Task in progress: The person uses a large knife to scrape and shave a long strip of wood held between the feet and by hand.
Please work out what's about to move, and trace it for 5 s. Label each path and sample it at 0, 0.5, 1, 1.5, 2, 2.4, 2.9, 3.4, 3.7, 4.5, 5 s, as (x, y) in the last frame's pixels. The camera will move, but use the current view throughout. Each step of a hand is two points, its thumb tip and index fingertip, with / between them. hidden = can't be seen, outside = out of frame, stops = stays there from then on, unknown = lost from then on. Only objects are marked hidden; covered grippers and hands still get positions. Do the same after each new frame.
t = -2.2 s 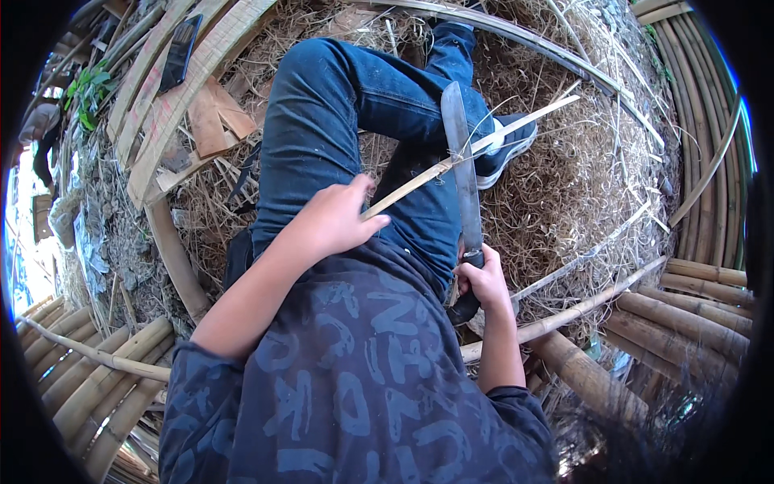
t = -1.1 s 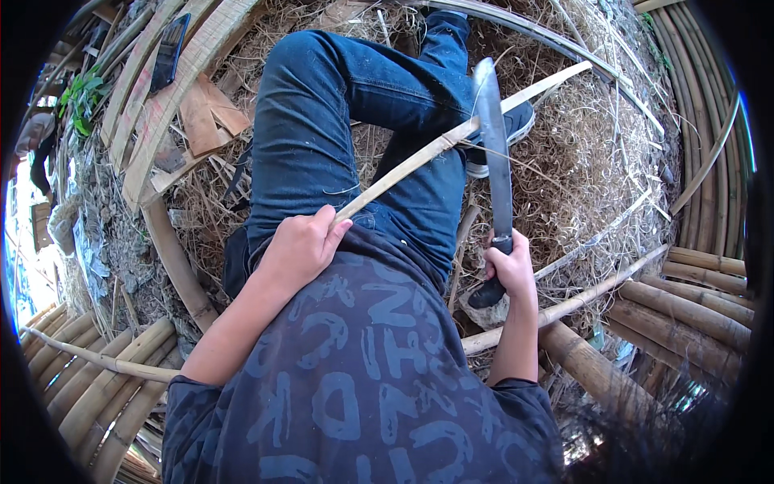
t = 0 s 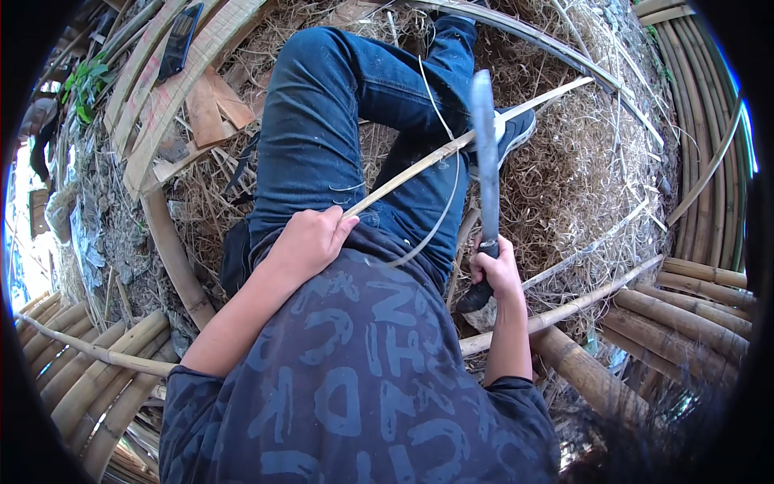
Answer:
large knife with black handle: (489, 189) (492, 187) (483, 191) (496, 184) (475, 196) (497, 196) (464, 199) (508, 192) (512, 192) (571, 191) (577, 190)
long thin bamboo strip: (456, 144) (455, 143) (454, 148) (453, 147) (451, 156) (451, 151) (446, 159) (459, 152) (455, 142) (420, 233) (411, 241)
left hand: (354, 218)/(332, 230) (353, 218)/(332, 231) (354, 219)/(330, 234) (353, 217)/(329, 232) (350, 222)/(325, 237) (348, 219)/(326, 234) (348, 221)/(324, 236) (350, 219)/(326, 235) (351, 212)/(328, 228) (369, 195)/(372, 171) (234, 146)/(231, 142)
right hand: (472, 258)/(475, 249) (472, 259)/(475, 250) (472, 262)/(474, 251) (479, 264)/(481, 251) (478, 272)/(481, 260) (479, 269)/(481, 256) (470, 278)/(472, 264) (486, 269)/(489, 255) (494, 267)/(500, 254) (488, 199)/(506, 202) (485, 205)/(500, 204)

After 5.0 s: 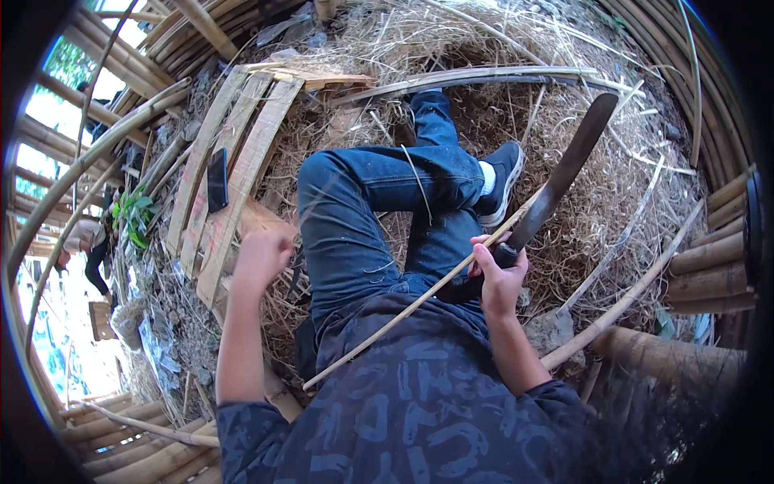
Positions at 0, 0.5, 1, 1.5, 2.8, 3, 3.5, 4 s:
large knife with black handle: (549, 196) (549, 184) (542, 192) (489, 170) (436, 205) (445, 224) (451, 196) (559, 137)
long thin bamboo strip: (429, 293) (438, 278) (462, 258) (514, 176) (567, 156) (572, 164) (565, 163) (555, 194)
left hand: (285, 257)/(281, 254) (411, 233)/(413, 226) (424, 236)/(430, 204) (437, 269)/(455, 252) (424, 293)/(413, 306) (430, 297)/(414, 303) (420, 289)/(411, 291) (406, 313)/(400, 313)
right hand: (478, 245)/(492, 239) (474, 240)/(488, 235) (469, 243)/(481, 237) (439, 253)/(451, 243) (525, 238)/(540, 235) (530, 232)/(541, 234) (534, 220)/(545, 225) (578, 219)/(586, 220)

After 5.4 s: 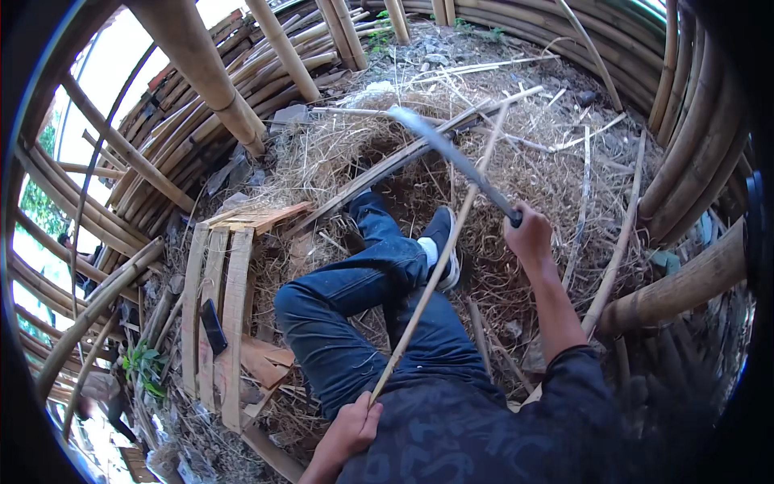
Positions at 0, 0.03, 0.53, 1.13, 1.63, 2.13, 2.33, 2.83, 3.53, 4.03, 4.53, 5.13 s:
large knife with black handle: (467, 167) (477, 161) (408, 274) (415, 259) (452, 223) (499, 183) (440, 243) (528, 178) (554, 230) (491, 240) (469, 243) (490, 242)
long thin bamboo strip: (447, 248) (454, 252) (422, 248) (453, 239) (465, 266) (464, 269) (437, 261) (461, 286) (434, 272) (461, 240) (453, 214) (446, 219)
left hand: (381, 403)/(373, 405) (383, 404)/(375, 407) (364, 406)/(355, 407) (365, 413)/(366, 402) (383, 405)/(373, 406) (391, 412)/(383, 402) (371, 412)/(364, 407) (389, 420)/(372, 415) (367, 426)/(352, 423) (376, 417)/(366, 421) (388, 414)/(370, 413) (380, 399)/(375, 414)
right hand: (499, 230)/(506, 222) (513, 219)/(520, 212) (469, 257)/(471, 238) (481, 240)/(485, 233) (509, 251)/(515, 247) (526, 236)/(532, 231) (495, 252)/(499, 246) (542, 236)/(545, 237) (533, 268)/(535, 274) (462, 281)/(465, 286) (447, 299)/(454, 301) (454, 290)/(463, 291)

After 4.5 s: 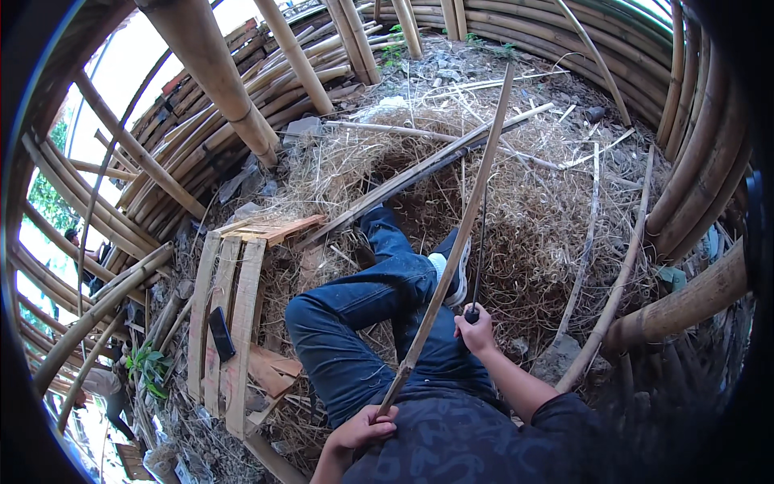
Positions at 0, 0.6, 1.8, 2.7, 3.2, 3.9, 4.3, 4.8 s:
large knife with black handle: (479, 260) (500, 259) (500, 196) (452, 227) (369, 348) (457, 250) (479, 219) (555, 230)
long thin bamboo strip: (464, 232) (458, 238) (466, 279) (443, 287) (441, 288) (458, 318) (450, 328) (433, 315)
left hand: (395, 426)/(377, 425) (388, 411)/(382, 426) (397, 422)/(394, 427) (378, 429)/(375, 435) (372, 427)/(368, 434) (357, 449)/(351, 452) (353, 457)/(349, 460) (355, 459)/(355, 462)
right hand: (457, 315)/(463, 317) (464, 306)/(472, 307) (526, 258)/(528, 255) (496, 284)/(500, 279) (437, 357)/(441, 346) (513, 280)/(519, 277) (526, 258)/(529, 254) (547, 272)/(549, 272)

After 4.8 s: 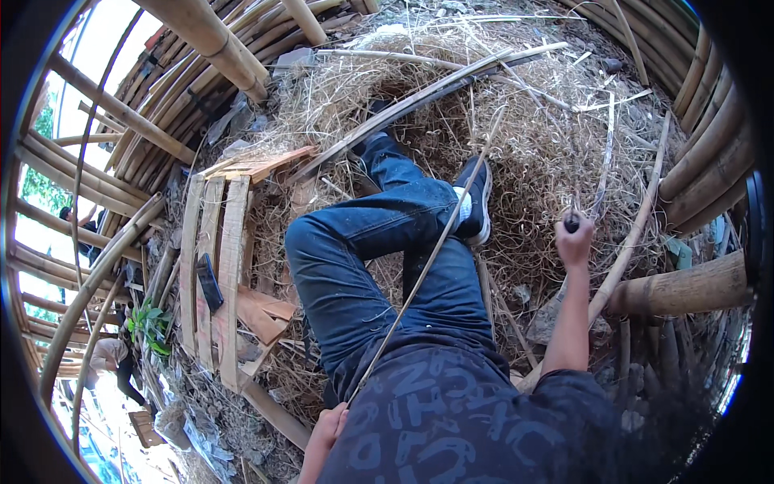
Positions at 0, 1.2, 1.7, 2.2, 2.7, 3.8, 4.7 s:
large knife with black handle: (573, 175) (508, 145) (532, 141) (463, 179) (355, 272) (482, 93) (450, 82)
long thin bamboo strip: (434, 254) (441, 274) (443, 257) (358, 237) (295, 258) (416, 116) (391, 113)
left hand: (348, 410)/(348, 413) (349, 405)/(344, 410) (350, 406)/(347, 410) (327, 380)/(337, 391) (286, 341)/(298, 349) (175, 342)/(189, 279) (426, 228)/(428, 212)
right hand: (561, 220)/(563, 220) (540, 196)/(544, 190) (538, 195)/(540, 197) (435, 264)/(441, 261) (362, 329)/(373, 317) (387, 149)/(412, 154) (390, 110)/(408, 112)

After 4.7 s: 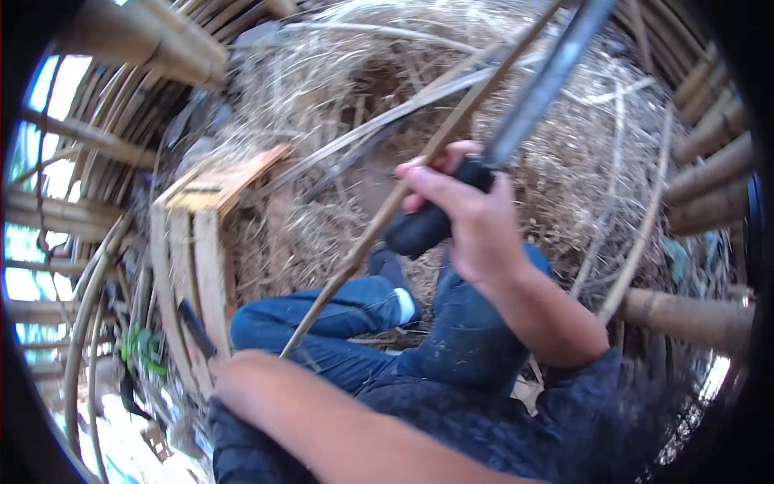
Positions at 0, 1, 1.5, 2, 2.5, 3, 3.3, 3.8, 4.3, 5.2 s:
large knife with black handle: (514, 127) (489, 157) (501, 166) (500, 145) (488, 149) (501, 142) (510, 142) (556, 143) (665, 194) (585, 161)
long thin bamboo strip: (417, 167) (445, 160) (398, 266) (507, 110) (479, 111) (473, 114) (482, 113) (490, 97) (558, 216) (567, 220)
left hand: (455, 309)/(454, 282) (497, 253)/(497, 236) (574, 255)/(577, 236) (409, 382)/(418, 343) (333, 344)/(350, 275) (358, 343)/(356, 348) (354, 321)/(358, 331) (378, 305)/(379, 320) (418, 356)/(415, 363) (417, 358)/(400, 359)
right hand: (417, 167)/(442, 163) (424, 192)/(445, 185) (465, 188)/(465, 176) (442, 189)/(460, 180) (423, 206)/(441, 200) (439, 196)/(454, 190) (448, 195)/(462, 188) (486, 191)/(504, 184) (594, 288)/(607, 277) (599, 261)/(604, 247)

